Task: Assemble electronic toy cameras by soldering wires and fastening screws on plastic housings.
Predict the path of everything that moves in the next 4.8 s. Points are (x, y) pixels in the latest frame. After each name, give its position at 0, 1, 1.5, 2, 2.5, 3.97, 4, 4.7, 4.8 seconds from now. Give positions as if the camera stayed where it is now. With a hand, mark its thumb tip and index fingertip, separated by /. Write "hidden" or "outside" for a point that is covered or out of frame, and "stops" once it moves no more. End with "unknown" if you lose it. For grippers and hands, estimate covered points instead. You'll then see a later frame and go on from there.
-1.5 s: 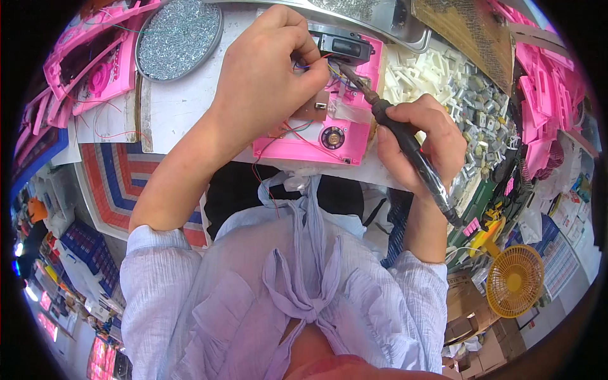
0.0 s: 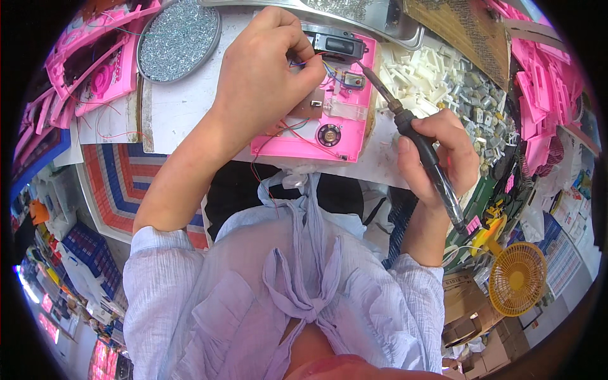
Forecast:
black soldering iron: (418, 144) (420, 127) (445, 148) (412, 172) (407, 170) (410, 172) (409, 172) (411, 173) (422, 180)
left hand: (315, 60)/(299, 59) (336, 113)/(336, 105) (324, 112)/(329, 102) (314, 119)/(319, 110) (314, 115)/(322, 108) (323, 122)/(325, 115) stops
right hand: (400, 134)/(418, 120) (391, 123)/(412, 94) (427, 150)/(448, 130) (397, 171)/(406, 155) (390, 170)/(400, 156) (397, 175)/(408, 158) (397, 174)/(407, 158) (398, 174)/(407, 157) (409, 181)/(419, 165)

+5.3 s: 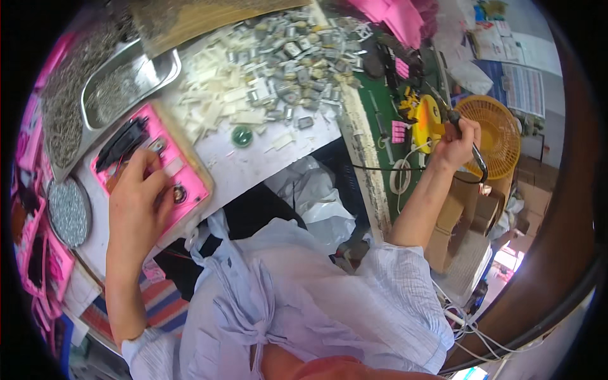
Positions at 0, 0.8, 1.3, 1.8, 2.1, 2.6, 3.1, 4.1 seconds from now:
left hand: (167, 191)/(162, 186) (164, 200)/(163, 184) (166, 198)/(164, 183) (166, 178)/(153, 152) (161, 176)/(154, 152) (158, 171)/(152, 153) (144, 153)/(145, 142) (150, 91)/(138, 74)
right hand: (460, 121)/(462, 122) (222, 125)/(221, 119) (168, 140)/(178, 126) (168, 138)/(184, 125) (176, 137)/(183, 125) (177, 133)/(187, 125) outside (394, 54)/(336, 7)

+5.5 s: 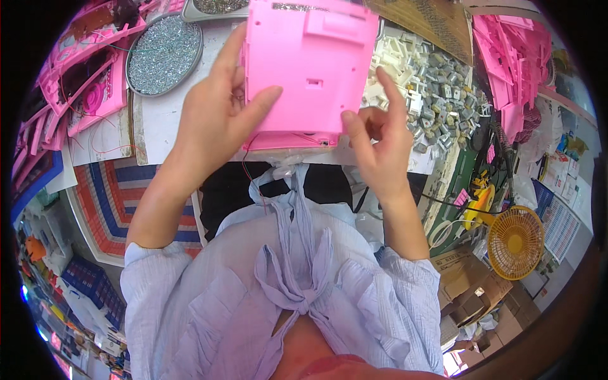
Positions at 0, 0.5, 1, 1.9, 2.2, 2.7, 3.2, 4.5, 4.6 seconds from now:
pink plastic back cover: (306, 68) (299, 83) (289, 89) stops
left hand: (274, 90)/(254, 35) (274, 97)/(252, 39) (257, 123)/(239, 81) (162, 63)/(154, 70) (171, 93)/(167, 94) (256, 49)/(243, 55) (292, 132)/(284, 134) (314, 85)/(307, 73) (304, 78)/(297, 65)
right hand: (346, 117)/(376, 75) (333, 126)/(344, 88) (325, 122)/(319, 86) (306, 86)/(326, 72) (181, 54)/(187, 50) (340, 23)/(343, 20) (308, 137)/(308, 120) (351, 43)/(355, 40) (350, 42)/(353, 39)

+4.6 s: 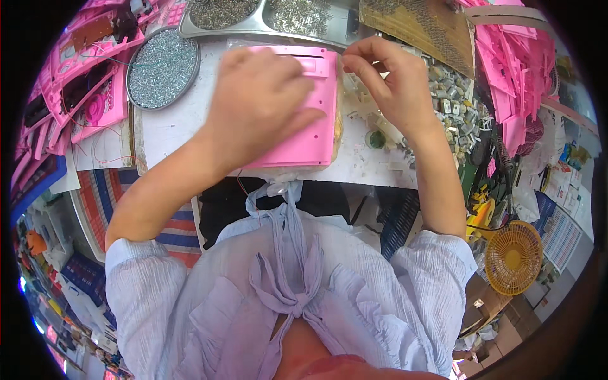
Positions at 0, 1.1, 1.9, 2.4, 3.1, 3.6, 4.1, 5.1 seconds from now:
gray electric screwdriver: hidden hidden hidden outside (423, 189) (454, 193) (426, 223) (437, 148)
left hand: (299, 97)/(291, 84) (288, 132)/(291, 121) (171, 78)/(167, 78) (206, 96)/(205, 87) (265, 132)/(253, 119) (168, 71)/(161, 77) (278, 140)/(271, 142) (282, 145)/(274, 145)
right hand: (346, 59)/(350, 56) (334, 49)/(331, 36) unknown

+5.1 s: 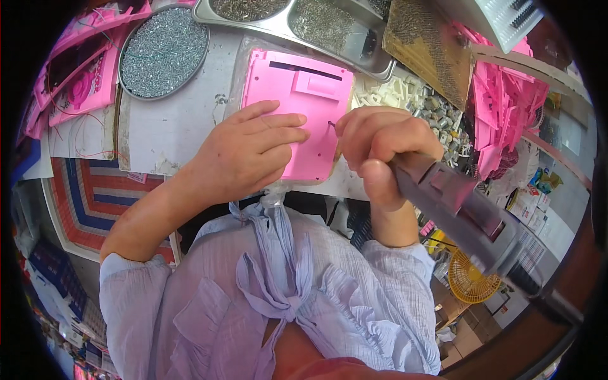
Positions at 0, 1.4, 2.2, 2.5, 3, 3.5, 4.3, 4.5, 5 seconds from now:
gray electric screwdriver: (447, 199) (509, 189) (399, 8) outside outside (367, 27) (309, 317) (310, 308) (319, 199)
left hand: (281, 155)/(275, 155) (282, 150)/(289, 145) (173, 66)/(164, 64) (176, 53)/(165, 57) (179, 64)/(170, 67) (232, 118)/(227, 109) (243, 159)/(233, 151) (243, 166)/(233, 158) (224, 148)/(207, 149)
right hand: (362, 161)/(381, 158) (509, 266)/(496, 181) outside outside (259, 1)/outside (249, 33)/(247, 19) (310, 330)/(243, 217) (293, 338)/(267, 221) (206, 184)/(230, 157)

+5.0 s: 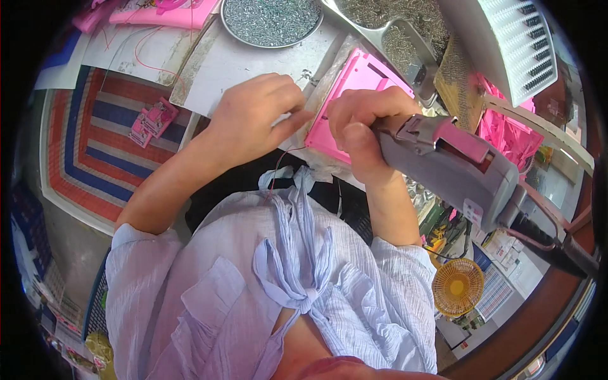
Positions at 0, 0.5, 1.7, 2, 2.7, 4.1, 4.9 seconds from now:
gray electric screwdriver: (432, 161) (474, 194) (486, 180) (489, 180) (474, 198) (517, 182) hidden
left hand: (305, 117)/(290, 111) (311, 136)/(321, 124) (353, 136)/(373, 130) stops
right hand: (334, 130)/(353, 118) (447, 209)/(432, 155) (461, 151)/(462, 140) (466, 155)/(458, 145) (445, 169)/(442, 162) (507, 190)/(524, 136) (399, 120)/(384, 105)

